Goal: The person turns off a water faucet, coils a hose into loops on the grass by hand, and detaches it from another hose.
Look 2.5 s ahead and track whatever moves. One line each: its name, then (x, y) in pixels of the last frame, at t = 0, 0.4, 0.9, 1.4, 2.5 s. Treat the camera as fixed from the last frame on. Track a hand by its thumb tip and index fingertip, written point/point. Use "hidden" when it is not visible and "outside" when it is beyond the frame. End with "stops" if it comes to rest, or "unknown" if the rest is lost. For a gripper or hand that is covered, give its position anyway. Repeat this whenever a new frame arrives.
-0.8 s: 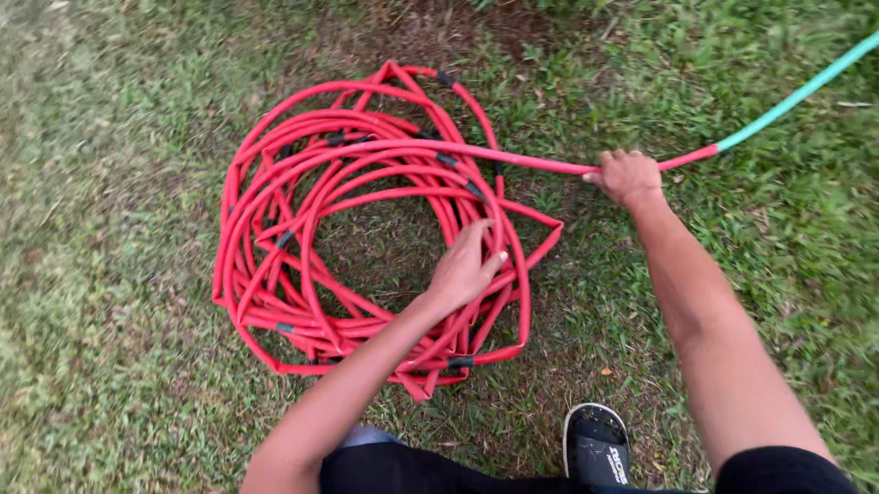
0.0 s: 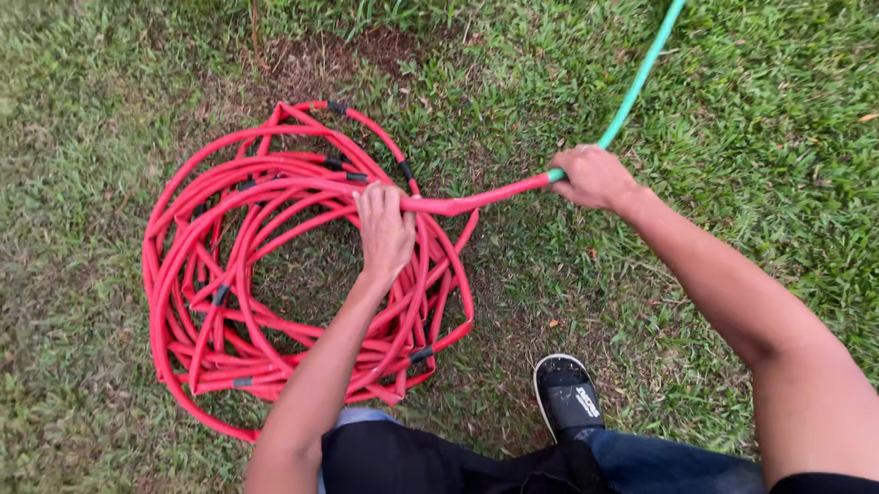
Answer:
red garden hose: (305, 203) (312, 205) (309, 210) (335, 201) (290, 197)
green garden hose: (632, 96) (641, 109) (654, 133) (697, 100) (600, 124)
left hand: (413, 202)/(400, 198) (533, 216)/(522, 191) (542, 225)/(527, 240) (555, 213)/(553, 229) (465, 242)/(465, 203)
right hand: (550, 184)/(556, 175) (540, 176)/(568, 181) (529, 214)/(556, 218) (612, 137)/(622, 166) (486, 158)/(513, 172)

